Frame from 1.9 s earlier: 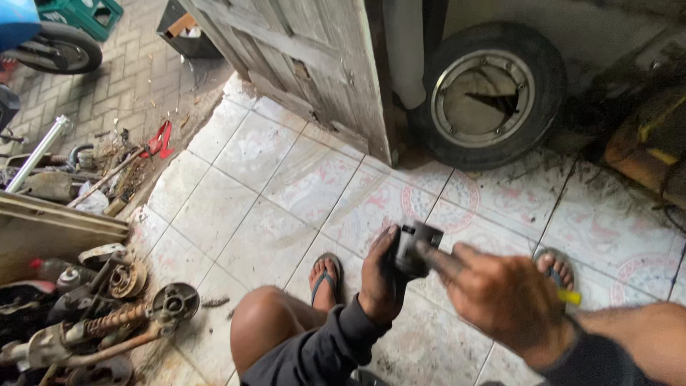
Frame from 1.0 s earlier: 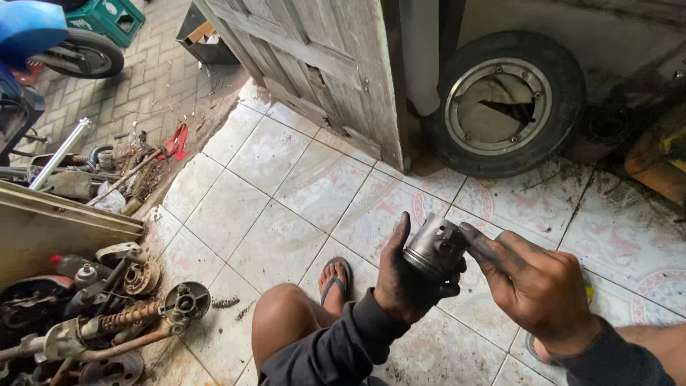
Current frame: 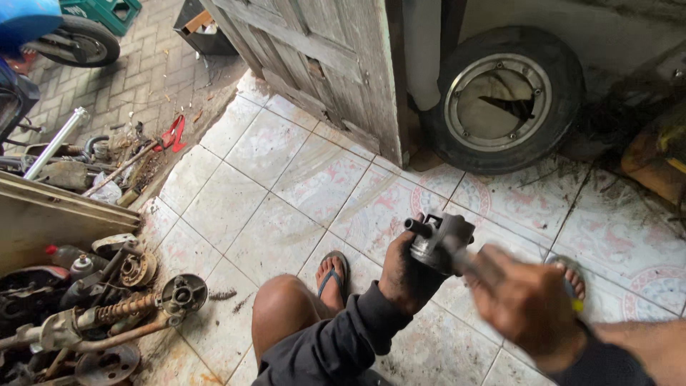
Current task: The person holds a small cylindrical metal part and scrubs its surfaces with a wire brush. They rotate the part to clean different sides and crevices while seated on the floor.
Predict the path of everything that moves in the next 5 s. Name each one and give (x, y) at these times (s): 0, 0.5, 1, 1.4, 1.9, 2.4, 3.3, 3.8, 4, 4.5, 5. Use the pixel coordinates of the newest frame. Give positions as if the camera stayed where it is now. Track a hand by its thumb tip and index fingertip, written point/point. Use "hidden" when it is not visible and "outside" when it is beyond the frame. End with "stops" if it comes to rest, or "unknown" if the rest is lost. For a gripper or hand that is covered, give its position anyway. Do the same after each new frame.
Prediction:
cylindrical metal piston: (442, 242) (445, 242) (441, 244) (439, 246) (441, 244) (448, 251) (439, 237) (422, 239) (425, 241) (434, 242) (439, 245)
yellow-handled wire brush: (509, 277) (511, 278) (517, 282) (534, 267) (532, 260) (536, 263) (513, 272) (508, 286) (517, 279) (503, 282) (506, 280)
left hand: (423, 224)/(458, 221) (421, 224)/(457, 230) (395, 209)/(461, 228) (393, 213)/(438, 221) (420, 225)/(448, 229) (434, 231)/(442, 250) (419, 215)/(439, 229) (400, 211)/(444, 213) (402, 213)/(447, 218) (413, 222)/(421, 215) (414, 217)/(453, 217)
right hand: (466, 268)/(455, 257) (460, 266)/(448, 252) (468, 265)/(448, 235) (483, 256)/(467, 224) (481, 250)/(466, 226) (485, 255)/(472, 222) (470, 273)/(445, 236) (471, 291)/(438, 255) (469, 270)/(446, 241) (466, 286)/(430, 247) (461, 283)/(436, 252)

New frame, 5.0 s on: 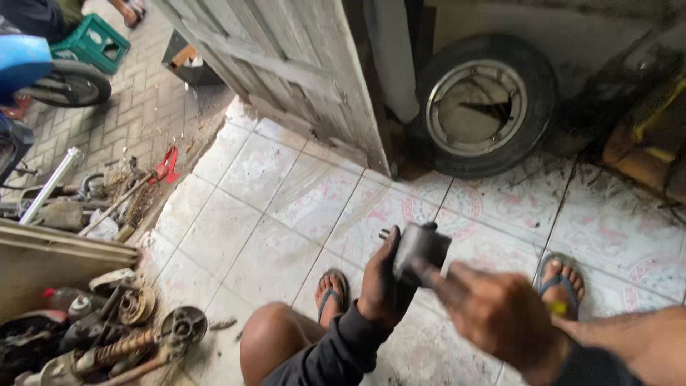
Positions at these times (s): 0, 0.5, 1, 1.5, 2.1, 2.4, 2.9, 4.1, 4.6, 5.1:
cylindrical metal piston: (421, 255) (423, 256) (412, 265) (416, 267) (426, 272) (423, 272) (420, 261) (402, 259) (410, 266) (411, 271)
yellow-handled wire brush: (485, 286) (496, 283) (513, 266) (507, 250) (480, 246) (482, 220) (518, 190) (524, 196) (475, 243) (496, 241)
left hand: (394, 229)/(433, 226) (397, 219)/(434, 238) (396, 230)/(427, 241) (399, 236)/(440, 245) (412, 246)/(438, 259) (411, 243)/(439, 251) (407, 232)/(420, 243) (381, 225)/(425, 246) (391, 234)/(434, 252) (362, 229)/(436, 255)
right hand: (443, 292)/(414, 264) (455, 286)/(424, 254) (479, 265)/(451, 239) (462, 257)/(438, 236) (456, 278)/(427, 278) (466, 258)/(434, 254) (477, 214)/(452, 212) (477, 215)/(459, 211) (440, 257)/(420, 236) (451, 259)/(442, 249)

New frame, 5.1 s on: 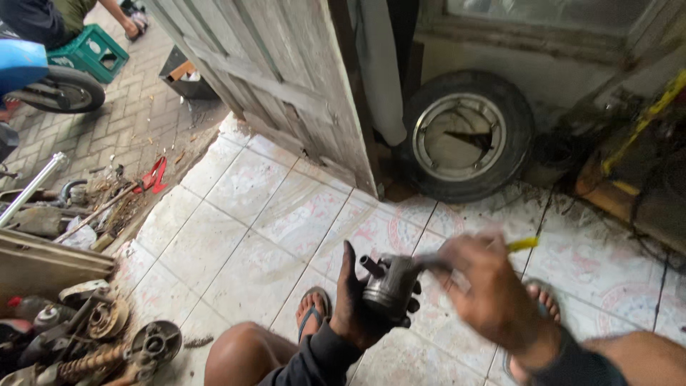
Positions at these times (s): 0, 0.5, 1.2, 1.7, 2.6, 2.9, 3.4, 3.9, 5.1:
cylindrical metal piston: (390, 285) (390, 277) (387, 278) (390, 277) (383, 275) (383, 275) (375, 272) (382, 279) (376, 276)
yellow-handled wire brush: (468, 257) (487, 237) (460, 254) (471, 268) (466, 277) (468, 280) (460, 286) (455, 293) (436, 315)
left hand: (345, 242)/(414, 271) (366, 247)/(404, 252) (353, 251)/(403, 260) (347, 246)/(398, 258) (364, 245)/(396, 257) (364, 249)/(399, 262) (355, 245)/(392, 257) (397, 286)/(396, 269) (360, 256)/(393, 264)
right hand: (427, 274)/(419, 264) (437, 249)/(436, 239) (426, 276)/(412, 268) (425, 269)/(414, 249) (422, 274)/(402, 252) (422, 273)/(407, 253) (426, 284)/(398, 266) (419, 304)/(392, 276) (399, 328)/(380, 309)

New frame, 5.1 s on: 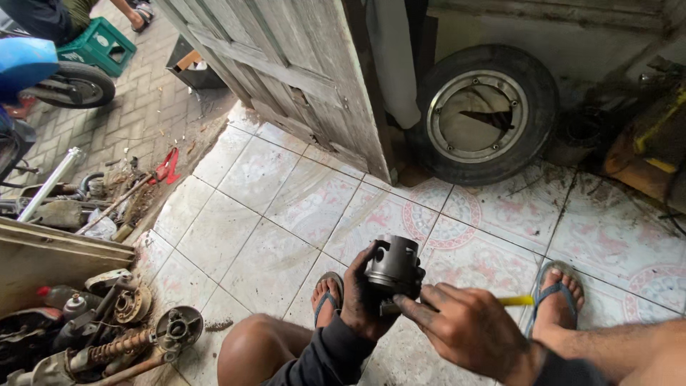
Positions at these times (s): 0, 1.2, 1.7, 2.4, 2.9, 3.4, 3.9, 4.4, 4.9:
cylindrical metal piston: (393, 264) (413, 278) (409, 271) (409, 270) (407, 267) (407, 273) (399, 259) stops
yellow-handled wire brush: (459, 303) (482, 281) (465, 280) (474, 265) (475, 262) (494, 279) (478, 280) (488, 287) (495, 273)
left hand: (376, 243)/(411, 250) (396, 250)/(423, 256) (391, 246)/(420, 255) (382, 247)/(424, 251) (390, 241)/(423, 247) (390, 248)/(415, 256) (376, 240)/(414, 242) (378, 236)/(410, 234) (377, 244)/(408, 242)
right hand: (419, 318)/(399, 298) (432, 278)/(419, 264) (435, 284)/(408, 269) (440, 264)/(431, 240) (437, 261)/(427, 238) (441, 274)/(434, 251) (433, 282)/(422, 267) (461, 286)/(439, 269) (461, 277)/(461, 265)

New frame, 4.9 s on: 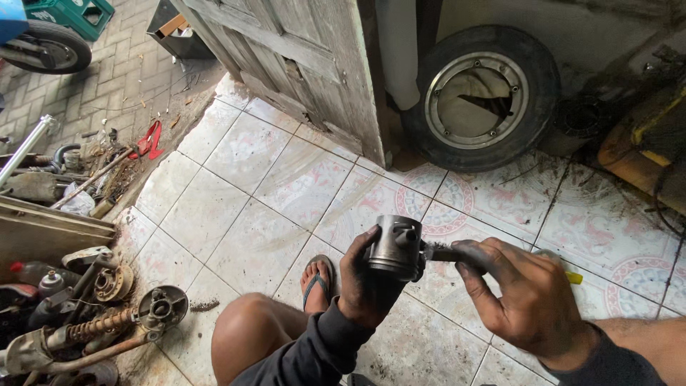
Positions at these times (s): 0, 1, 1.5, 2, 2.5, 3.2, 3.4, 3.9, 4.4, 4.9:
cylindrical metal piston: (396, 247) (375, 238) (392, 233) (379, 228) (390, 235) (390, 234) (404, 240) (386, 234) (380, 238) (385, 238)
yellow-handled wire brush: (499, 263) (542, 236) (481, 266) (514, 253) (489, 264) (493, 264) (472, 258) (490, 265) (481, 267) (468, 267)
left hand: (376, 229)/(407, 228) (345, 218)/(388, 202) (370, 213)/(401, 199) (351, 210)/(384, 206) (364, 217)/(394, 204) (365, 218)/(395, 212) (381, 223)/(416, 221) (356, 220)/(383, 217) stops
right hand: (464, 266)/(465, 253) (502, 225)/(506, 213) (462, 274)/(434, 252) (486, 248)/(470, 228) (458, 274)/(445, 252) (470, 274)/(442, 250) (436, 278)/(420, 251) (461, 264)/(448, 254) (454, 272)/(435, 256) (444, 281)/(423, 259)

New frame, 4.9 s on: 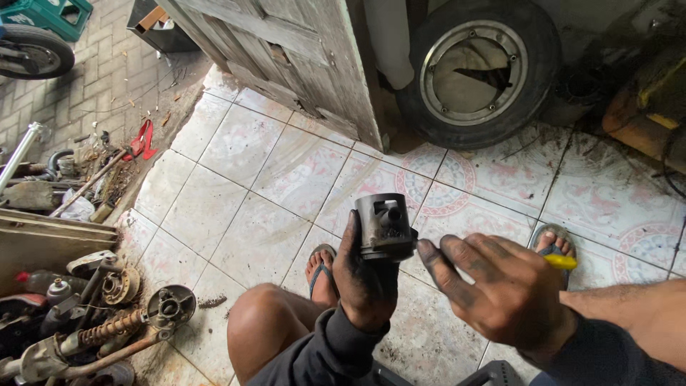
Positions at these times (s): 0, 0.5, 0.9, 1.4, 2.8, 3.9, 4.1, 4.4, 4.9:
cylindrical metal piston: (384, 226) (393, 236) (381, 240) (385, 246) (349, 246) (390, 260) (395, 260) (405, 260) (405, 262)
yellow-handled wire brush: (472, 254) (472, 253) (470, 264) (461, 266) (506, 228) (530, 200) (489, 231) (511, 212) (484, 250)
left hand: (351, 214)/(381, 210) (362, 220)/(399, 214) (350, 226)/(386, 218) (348, 234)/(381, 217) (313, 234)/(344, 208) (364, 230)/(410, 227) (370, 228)/(420, 232) (388, 243)/(424, 236) (373, 235)/(410, 223)
right hand: (447, 270)/(423, 248) (446, 270)/(423, 250) (448, 285)/(423, 265) (435, 288)/(414, 266) (467, 231)/(469, 232) (483, 215)/(460, 207) (467, 269)/(431, 249) (469, 250)/(443, 239) (458, 260)/(433, 246)

